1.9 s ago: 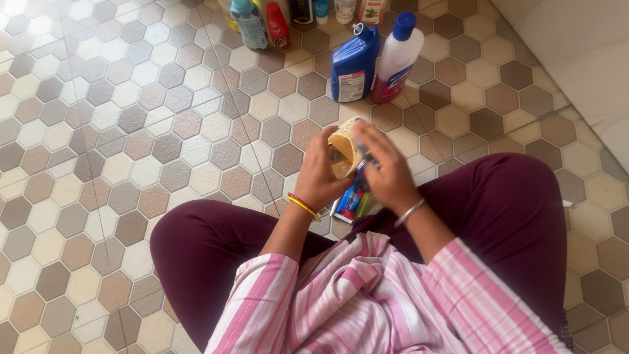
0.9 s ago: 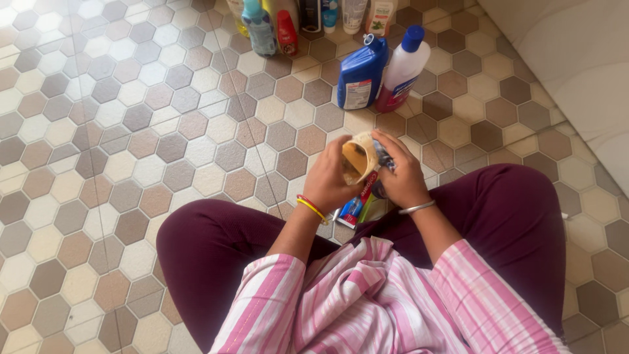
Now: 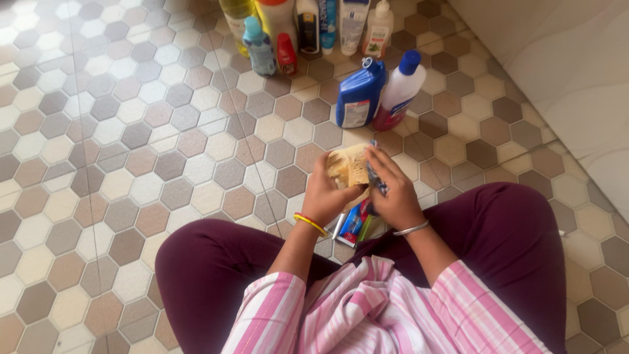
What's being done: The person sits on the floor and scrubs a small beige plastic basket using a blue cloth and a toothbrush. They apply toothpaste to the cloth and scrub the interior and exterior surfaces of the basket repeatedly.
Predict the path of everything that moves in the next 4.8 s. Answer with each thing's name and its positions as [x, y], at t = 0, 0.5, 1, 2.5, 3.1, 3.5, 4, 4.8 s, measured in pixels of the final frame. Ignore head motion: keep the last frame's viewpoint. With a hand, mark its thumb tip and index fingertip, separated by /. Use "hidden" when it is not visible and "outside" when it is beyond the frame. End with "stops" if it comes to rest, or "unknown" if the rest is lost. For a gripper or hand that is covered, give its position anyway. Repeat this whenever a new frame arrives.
small beige plastic basket: [349, 170] [335, 175] [358, 168] [296, 131] [307, 134] [311, 141] [317, 142] [309, 144]
blue patterned cloth: [375, 176] [359, 187] [393, 184] [320, 134] [321, 140] [331, 144] [323, 147] [331, 142]
left hand: [359, 188]/[332, 153] [331, 161]/[309, 158] [335, 172]/[304, 146] [309, 125]/[290, 126] [302, 121]/[296, 122] [299, 121]/[299, 125] [303, 122]/[302, 128] [302, 129]/[289, 132]
right hand: [376, 183]/[366, 147] [349, 204]/[348, 168] [366, 188]/[372, 160] [317, 121]/[319, 104] [330, 142]/[316, 120] [334, 139]/[328, 126] [328, 172]/[310, 152] [318, 107]/[326, 119]

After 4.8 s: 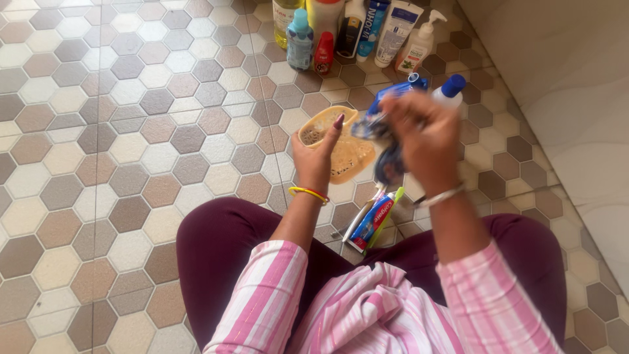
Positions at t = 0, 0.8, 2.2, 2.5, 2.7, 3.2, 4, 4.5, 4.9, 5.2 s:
small beige plastic basket: [338, 144] [347, 152] [339, 149] [335, 147] [340, 148] [340, 148] [347, 151] [350, 154] stops
blue patterned cloth: [383, 146] [403, 160] [368, 150] [354, 141] [374, 154] [349, 135] [371, 145] [377, 146] [362, 138] [350, 141]
left hand: [337, 126]/[317, 127] [352, 132]/[328, 131] [335, 126]/[322, 130] [337, 126]/[320, 128] [338, 124]/[323, 127] [320, 119]/[327, 130] [313, 117]/[331, 133] [318, 117]/[337, 135] [320, 120]/[336, 135] [321, 119]/[337, 140]
right hand: [381, 108]/[381, 121] [415, 121]/[406, 133] [368, 143]/[366, 131] [351, 161]/[345, 148] [373, 140]/[373, 128] [351, 151]/[347, 137] [374, 136]/[372, 127] [375, 138]/[372, 130] [365, 149]/[356, 139] [358, 156]/[349, 145]

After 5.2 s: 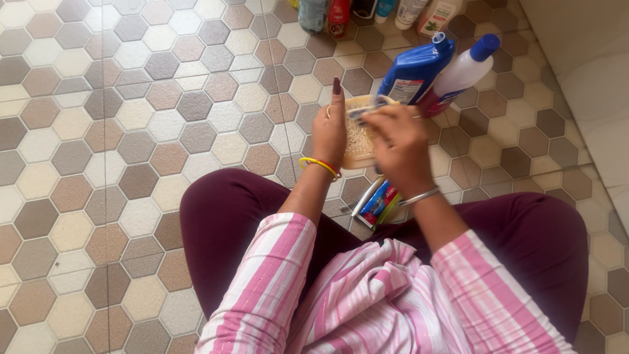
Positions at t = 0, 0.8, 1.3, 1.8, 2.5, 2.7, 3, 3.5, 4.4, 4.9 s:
small beige plastic basket: [361, 131] [366, 126] [358, 126] [362, 124] [361, 128] [359, 125] [361, 126] [364, 125] [365, 129] [384, 140]
blue patterned cloth: [368, 113] [414, 125] [382, 111] [408, 129] [394, 121] [369, 133] [391, 119] [377, 125] [398, 111] [430, 127]
left hand: [336, 89]/[351, 113] [338, 84]/[348, 107] [337, 86]/[346, 104] [340, 88]/[346, 108] [341, 90]/[347, 107] [340, 88]/[346, 105] [339, 89]/[348, 105] [341, 89]/[348, 105] [339, 86]/[355, 109] [391, 121]/[371, 112]
right hand: [375, 129]/[366, 117] [431, 83]/[429, 80] [369, 123]/[383, 105] [405, 113]/[403, 109] [383, 117]/[388, 106] [363, 135]/[365, 117] [382, 118]/[383, 105] [372, 132]/[367, 115] [386, 106]/[385, 93] [424, 115]/[428, 106]

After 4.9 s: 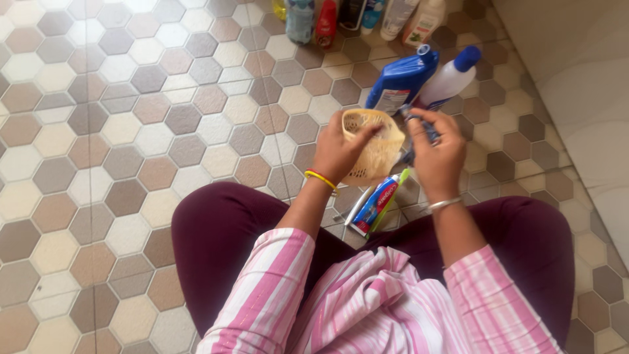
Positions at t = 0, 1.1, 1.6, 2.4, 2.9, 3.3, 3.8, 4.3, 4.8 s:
small beige plastic basket: [371, 147] [396, 170] [390, 193] [393, 180] [396, 163] [393, 159] [399, 153] [396, 158] [393, 159]
blue patterned cloth: [417, 133] [424, 168] [380, 164] [397, 148] [426, 173] [397, 181] [415, 176] [412, 194] [407, 195]
left hand: [378, 128]/[359, 118] [396, 214]/[391, 133] [381, 213]/[391, 169] [378, 204]/[385, 153] [392, 191]/[387, 139] [384, 189]/[395, 138] [392, 184]/[390, 126] [385, 185]/[394, 134] [383, 183]/[395, 135]
right hand: [411, 121]/[414, 112] [414, 162]/[416, 153] [393, 170]/[391, 158] [396, 152]/[403, 141] [413, 167]/[440, 157] [388, 155]/[383, 155] [415, 186]/[403, 171] [404, 196]/[395, 175] [404, 203]/[390, 174]

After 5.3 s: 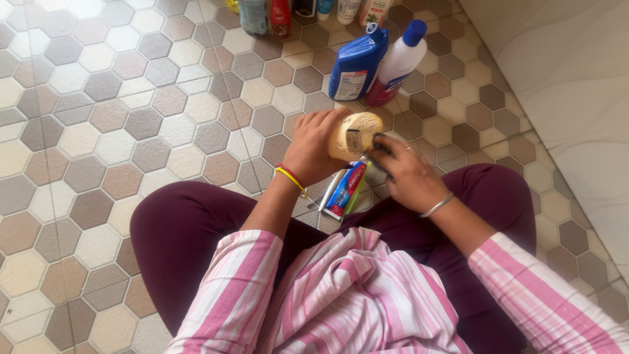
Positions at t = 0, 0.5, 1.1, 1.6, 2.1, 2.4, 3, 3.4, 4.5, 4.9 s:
small beige plastic basket: [356, 136] [353, 135] [351, 132] [358, 142] [360, 137] [359, 130] [365, 151] [412, 160] [396, 141] [361, 148]
blue patterned cloth: [380, 146] [377, 140] [375, 153] [355, 169] [354, 175] [370, 158] [454, 164] [505, 160] [467, 127] [375, 126]
left hand: [353, 164]/[350, 113] [352, 165]/[346, 113] [352, 165]/[343, 108] [345, 156]/[352, 124] [342, 151]/[349, 117] [344, 149]/[351, 119] [370, 185]/[348, 131] [410, 196]/[399, 133] [396, 183]/[381, 107] [366, 178]/[350, 125]
right hand: [389, 177]/[368, 151] [387, 169]/[365, 142] [381, 168]/[367, 139] [357, 151]/[350, 148] [344, 169]/[344, 159] [368, 144]/[360, 142] [458, 155]/[462, 143] [497, 158]/[529, 132] [455, 128]/[473, 106] [367, 133]/[368, 110]

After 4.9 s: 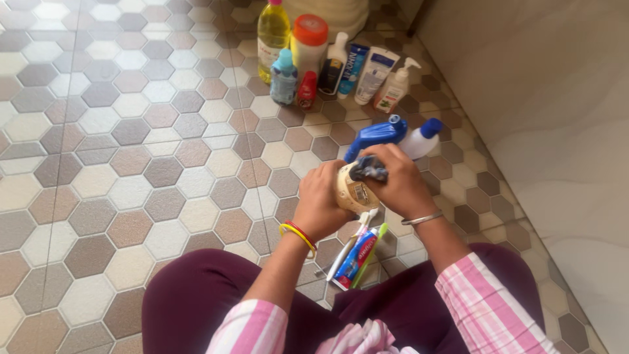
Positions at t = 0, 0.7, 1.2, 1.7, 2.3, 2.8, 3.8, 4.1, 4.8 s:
small beige plastic basket: [356, 189] [343, 168] [334, 171] [336, 175] [336, 173] [337, 167] [346, 164] [333, 175] [331, 175]
blue patterned cloth: [369, 170] [368, 171] [355, 162] [342, 152] [333, 152] [360, 160] [330, 165] [346, 165] [337, 172]
left hand: [358, 216]/[347, 167] [338, 193]/[331, 151] [331, 200]/[322, 153] [332, 196]/[326, 153] [336, 193]/[323, 155] [341, 198]/[318, 158] [334, 186]/[323, 160] [338, 202]/[325, 166] [336, 200]/[324, 162]
right hand: [361, 176]/[363, 156] [359, 175]/[361, 168] [349, 166]/[355, 160] [340, 160]/[339, 143] [334, 156]/[331, 144] [351, 159]/[362, 152] [323, 171]/[332, 157] [339, 169]/[351, 153] [337, 180]/[335, 164]

